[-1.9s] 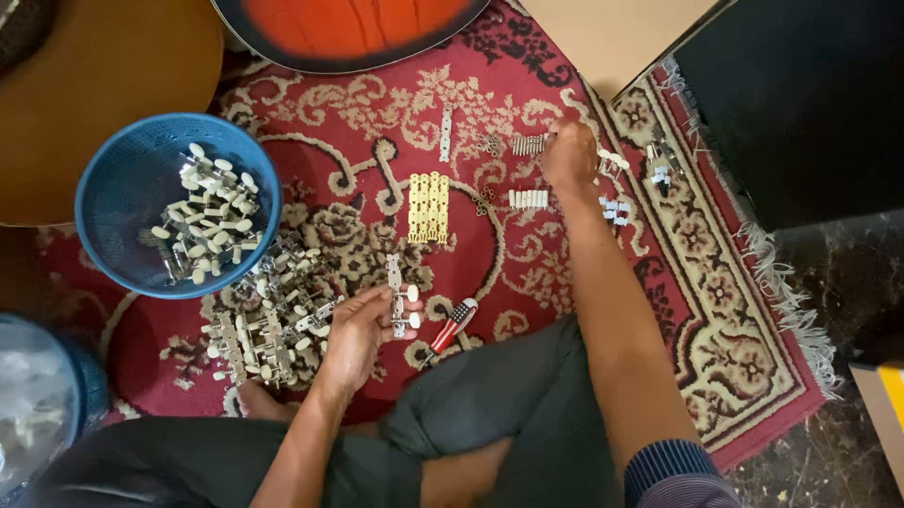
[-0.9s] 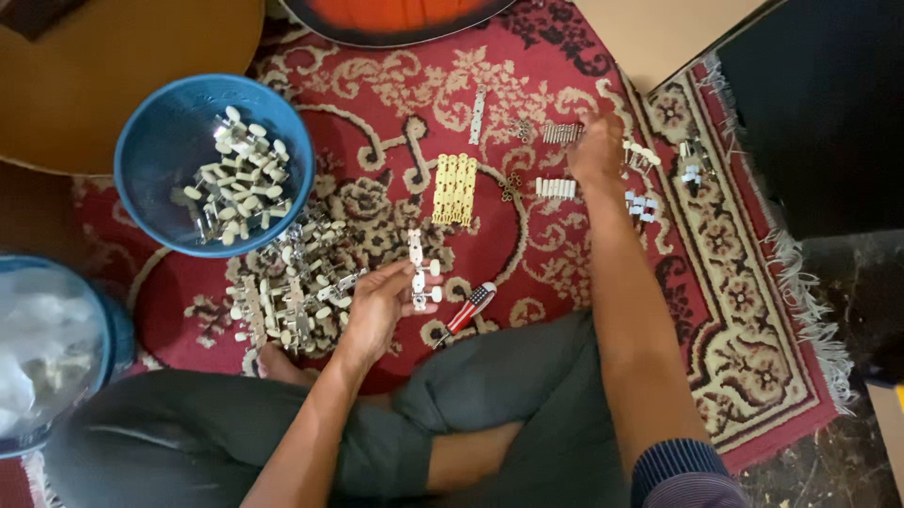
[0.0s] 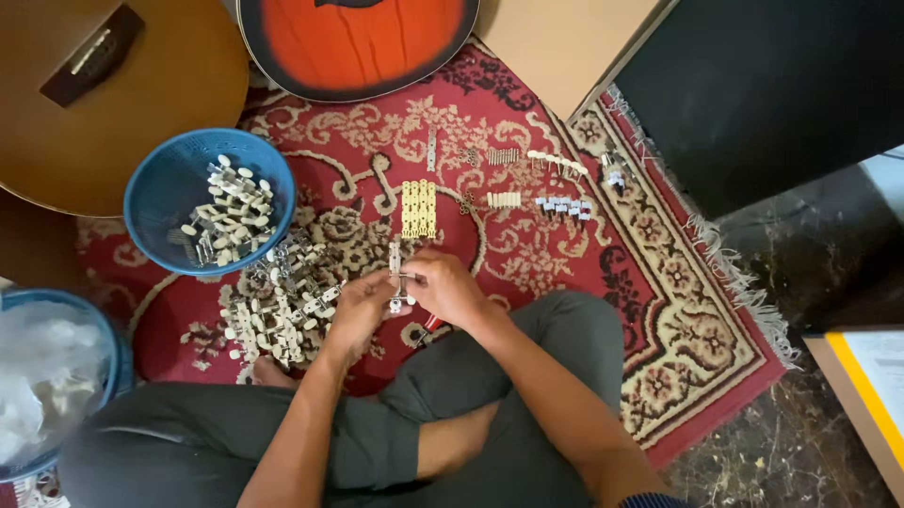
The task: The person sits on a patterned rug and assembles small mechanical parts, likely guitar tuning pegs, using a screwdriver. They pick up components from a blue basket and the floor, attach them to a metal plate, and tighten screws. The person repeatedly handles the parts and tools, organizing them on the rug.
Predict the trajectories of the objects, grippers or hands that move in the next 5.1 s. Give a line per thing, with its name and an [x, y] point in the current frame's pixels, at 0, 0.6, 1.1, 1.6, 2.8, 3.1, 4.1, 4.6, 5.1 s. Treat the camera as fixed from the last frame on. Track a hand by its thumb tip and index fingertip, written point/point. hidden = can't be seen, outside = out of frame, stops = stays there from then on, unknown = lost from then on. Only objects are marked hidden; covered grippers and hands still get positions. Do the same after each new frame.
flag-patterned screwdriver: [431, 325] [431, 325] [431, 325] [431, 325] [431, 325] [431, 325] [443, 277] [389, 306] [383, 305]
silver tuner mounting plate: [395, 277] [387, 273] [392, 273] [399, 267] [365, 270] [374, 266] [341, 256] [332, 263] [331, 261]
tuning peg with cream knob: [410, 275] [406, 271] [633, 113] [566, 157] hidden hidden hidden hidden hidden
tuning peg with cream knob: [410, 299] [404, 293] [407, 293] [413, 289] hidden hidden [366, 271] [354, 271] [356, 273]
left hand: [398, 274]/[406, 268] [395, 282]/[400, 266] [397, 282]/[387, 263] [407, 276]/[410, 267] [367, 278]/[373, 264] [380, 303]/[362, 247] [367, 285]/[355, 253] [353, 289]/[343, 253] [357, 291]/[349, 259]
right hand: [407, 283]/[400, 274] [411, 277]/[400, 277] [634, 111]/[633, 98] [570, 164]/[562, 154] [395, 288]/[390, 280] [400, 280]/[397, 273] [427, 313]/[431, 295] [366, 328]/[380, 314] [372, 323]/[375, 325]

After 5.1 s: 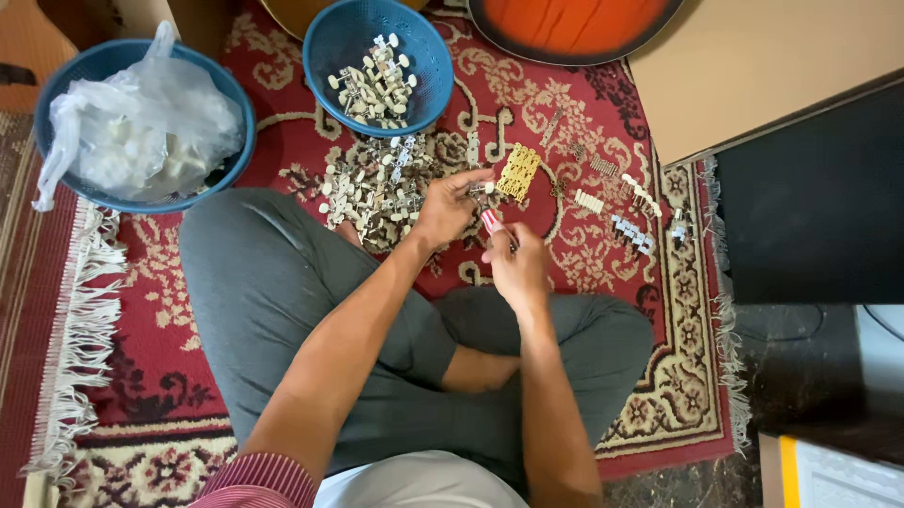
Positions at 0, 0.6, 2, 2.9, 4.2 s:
flag-patterned screwdriver: [493, 226] [490, 234] [492, 227] [492, 208] [493, 213]
right hand: [494, 232]/[489, 236] [480, 239]/[489, 230] [488, 237]/[491, 215] [499, 199]/[512, 194] [499, 223]/[500, 204]

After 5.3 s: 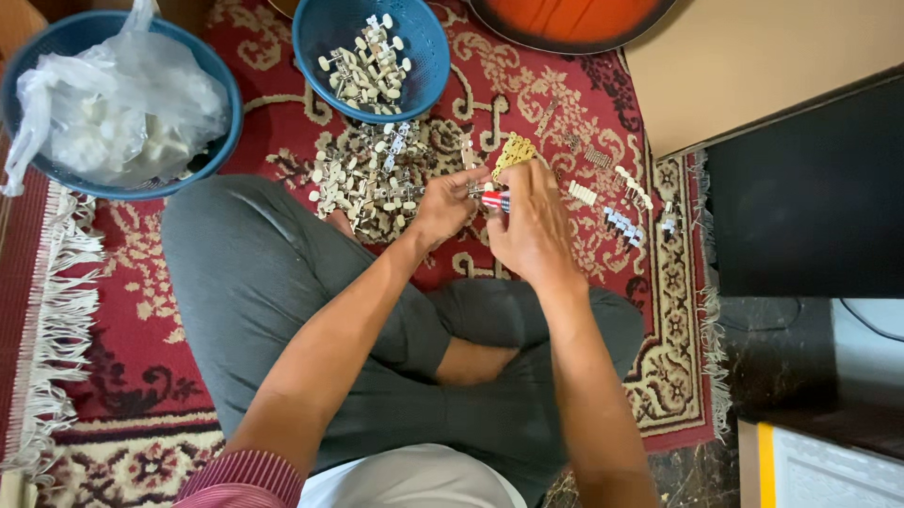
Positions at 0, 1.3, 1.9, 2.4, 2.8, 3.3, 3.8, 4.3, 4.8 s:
flag-patterned screwdriver: [493, 200] [492, 196] [489, 196] [497, 196] [518, 196] [529, 234] [488, 266] [498, 261] [507, 255]
silver tuner mounting plate: [470, 169] [471, 165] [469, 165] [469, 164] [474, 163] [470, 160] [484, 177] [497, 189] [509, 182]
tuning peg with cream knob: [487, 186] [488, 185] [486, 185] [489, 183] [494, 183] [492, 180] [500, 196] [510, 207] [518, 196]
left hand: [475, 207]/[488, 166] [478, 207]/[488, 165] [474, 207]/[488, 164] [479, 207]/[488, 167] [480, 200]/[490, 163] [479, 193]/[483, 161] [486, 207]/[496, 178] [497, 218]/[507, 190] [505, 206]/[516, 180]
right hand: [502, 208]/[503, 184] [514, 193]/[508, 184] [500, 209]/[494, 190] [505, 209]/[499, 190] [524, 208]/[523, 188] [542, 225]/[546, 219] [499, 243]/[501, 232] [496, 221]/[502, 209] [627, 174]/[616, 169]

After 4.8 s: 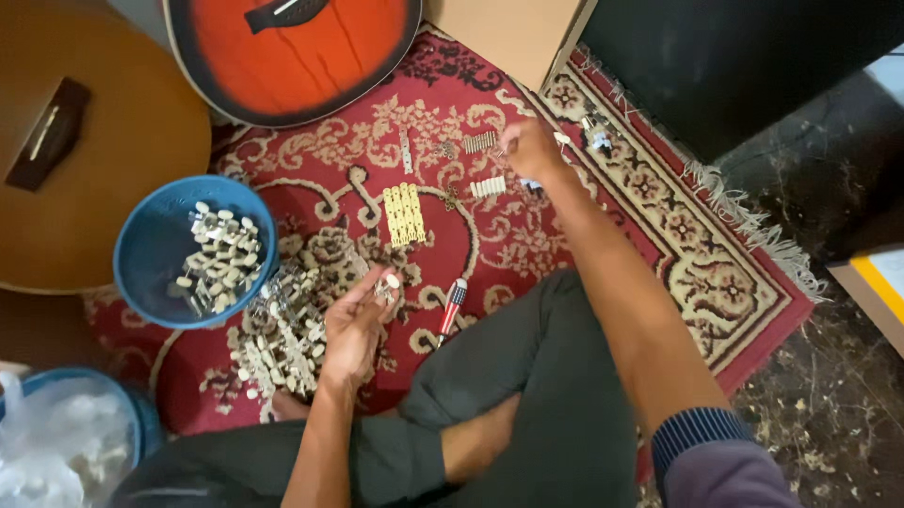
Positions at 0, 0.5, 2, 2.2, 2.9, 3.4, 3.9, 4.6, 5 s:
silver tuner mounting plate: [373, 277] [380, 266] [373, 265] [366, 267] [352, 281] [356, 279] [363, 283] [374, 272] [365, 272]
right hand: [506, 144]/[493, 148] [506, 130]/[490, 133] [479, 143]/[474, 136] [427, 212]/[417, 207] [381, 309]/[371, 303] [385, 305]/[383, 305] [431, 193]/[429, 193] [442, 162]/[442, 163] [407, 242]/[402, 238]

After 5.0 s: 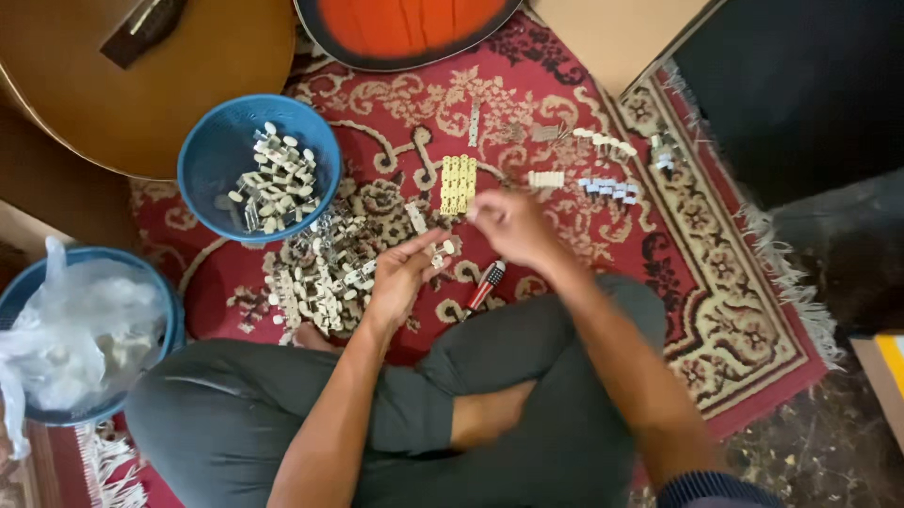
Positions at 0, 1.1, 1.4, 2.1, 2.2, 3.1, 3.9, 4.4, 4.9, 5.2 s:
silver tuner mounting plate: [425, 233] [434, 262] [424, 260] [449, 243] [448, 244] [431, 259] [467, 120] [460, 121] [457, 129] [457, 129]
tuning peg with cream knob: [448, 247] [515, 217] [535, 208] [654, 157] [648, 159] [635, 159] stops
left hand: [430, 255]/[437, 230] [445, 281]/[451, 253] [429, 275]/[437, 252] [446, 263]/[456, 259] [446, 262]/[458, 259] [428, 264]/[418, 250] [426, 248]/[412, 231] [418, 238]/[410, 227] [413, 235]/[418, 236] [306, 219]/[341, 233]
right hand: [474, 214]/[468, 209] [452, 270]/[452, 286] [542, 215]/[532, 223] [655, 161]/[647, 156] [649, 163]/[640, 156] [447, 244]/[419, 239] [458, 138]/[452, 137] [464, 134]/[460, 130] [416, 174]/[409, 177] [372, 278]/[369, 257]

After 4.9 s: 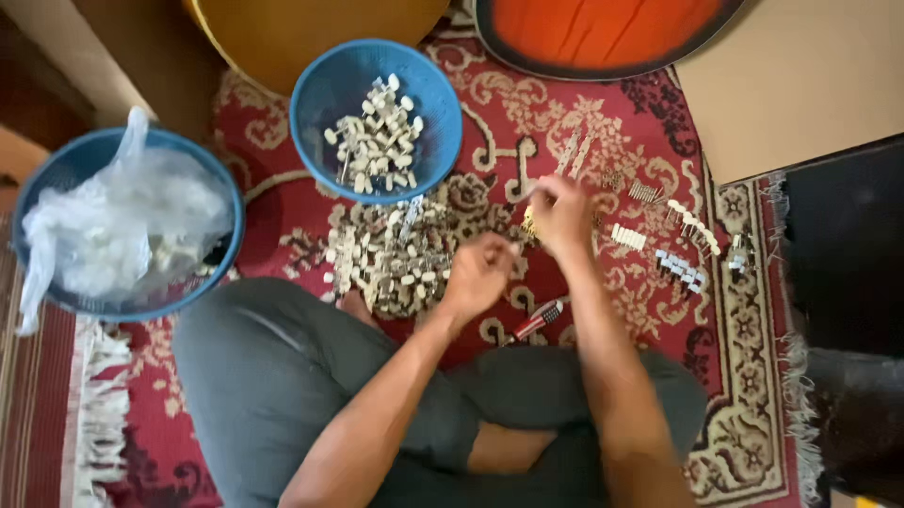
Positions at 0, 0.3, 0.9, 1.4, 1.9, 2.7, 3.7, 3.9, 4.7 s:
flag-patterned screwdriver: [535, 322] [535, 322] [535, 322] [535, 322] [535, 322] [535, 322] [535, 322] [535, 322] [527, 302]
three-peg guitar tuner assembly: hidden hidden [454, 282] [536, 290] [558, 292] [544, 306] [524, 299] [510, 287] [475, 259]
left hand: [514, 249]/[517, 252] [439, 200]/[465, 228] [435, 243]/[445, 237] [432, 251]/[426, 229] [432, 250]/[426, 242] [410, 274]/[403, 274] [534, 298]/[540, 299] [514, 287]/[528, 282] [475, 251]/[476, 253]
right hand: [539, 189]/[529, 189] [461, 277]/[463, 254] [459, 287]/[460, 275] [566, 290]/[562, 280] [589, 292]/[586, 278] [579, 296]/[565, 286] [558, 294]/[550, 278] [558, 305]/[546, 294] [528, 312]/[527, 308]

